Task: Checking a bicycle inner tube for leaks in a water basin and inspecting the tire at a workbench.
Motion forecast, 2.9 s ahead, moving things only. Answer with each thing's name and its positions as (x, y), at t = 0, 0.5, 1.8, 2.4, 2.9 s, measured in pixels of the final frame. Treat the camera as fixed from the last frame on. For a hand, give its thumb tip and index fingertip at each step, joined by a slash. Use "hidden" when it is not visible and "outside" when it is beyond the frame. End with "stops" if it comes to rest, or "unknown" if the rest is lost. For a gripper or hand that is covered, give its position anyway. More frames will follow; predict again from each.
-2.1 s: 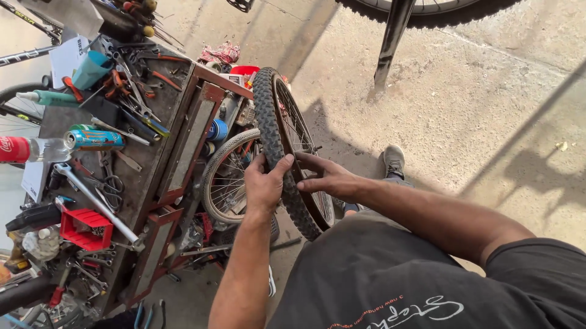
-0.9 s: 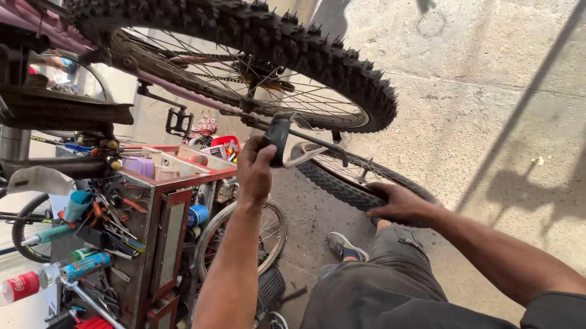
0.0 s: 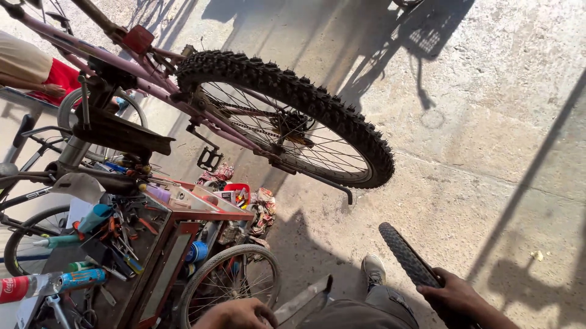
bicycle wheel with knobby tire: (417, 270) (344, 264) (217, 277) (217, 245) (226, 223)
black rubber inner tube: (302, 300) (248, 323) (211, 289) hidden hidden
left hand: outside/(276, 328) outside (196, 271)/(216, 259) (209, 252)/(214, 240) (197, 234)/(221, 221)
right hand: (417, 287)/(424, 283) (339, 252)/(333, 237) (223, 276)/(230, 272) (224, 261)/(223, 251) (225, 260)/(232, 242)

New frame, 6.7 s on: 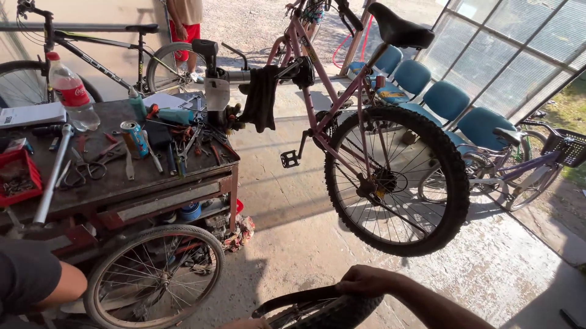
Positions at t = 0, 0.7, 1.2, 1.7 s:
bicycle wheel with knobby tire: (325, 313) (312, 287) (344, 224) (352, 245)
black rubber inner tube: (293, 300) outside hidden hidden
left hand: (286, 325)/outside (316, 268)/(307, 284) (334, 226)/(338, 237) (333, 261)/(327, 265)
right hand: (337, 287)/(356, 294) (345, 246)/(342, 239) (353, 263)/(337, 258) (361, 269)/(339, 275)

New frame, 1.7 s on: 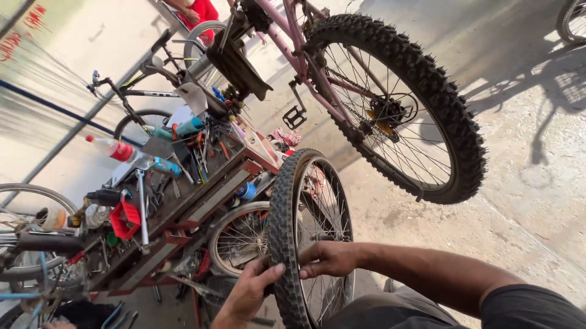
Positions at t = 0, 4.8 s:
bicycle wheel with knobby tire: (311, 238) (320, 201)
right hand: (301, 276)/(292, 277) (295, 260)/(302, 257)

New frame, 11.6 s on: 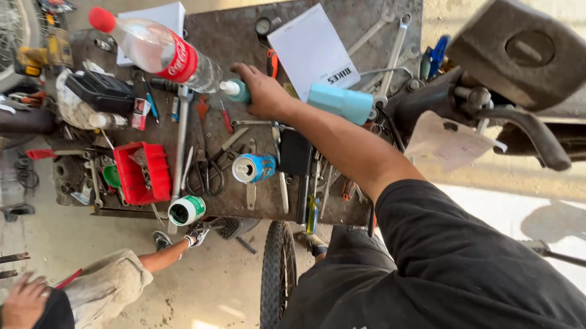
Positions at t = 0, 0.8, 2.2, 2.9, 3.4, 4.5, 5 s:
bicycle wheel with knobby tire: (277, 274) (259, 290) (273, 297) (275, 300) (274, 300) (273, 285) (264, 282)
black rubber inner tube: hidden hidden hidden hidden (263, 304) (263, 286) (247, 289)
light blue plastic cup: (339, 102) (339, 102) hidden hidden (252, 114) stops
orange T-handle hex key: hidden (297, 138) (290, 137) (290, 137) hidden (301, 112) (307, 108)
left hand: (41, 284)/(42, 275) outside outside outside outside outside outside
right hand: (250, 107)/(232, 71) (330, 139)/(321, 132) (332, 86)/(335, 68) unknown

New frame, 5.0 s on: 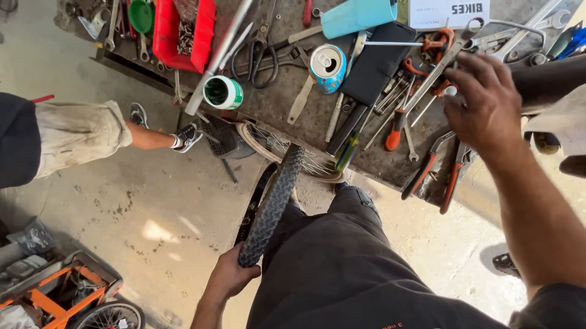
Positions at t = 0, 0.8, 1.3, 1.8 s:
bicycle wheel with knobby tire: (270, 206) (225, 210) (277, 241) (322, 287)
black rubber inner tube: (252, 206) (218, 174) (280, 207) (336, 262)
left hand: (257, 270)/(255, 251) (209, 247)/(227, 217) (261, 266)/(260, 240) (292, 308)/(279, 287)
right hand: (446, 99)/(447, 63) (239, 236)/(238, 224) (273, 278)/(296, 248) (330, 322)/(330, 291)

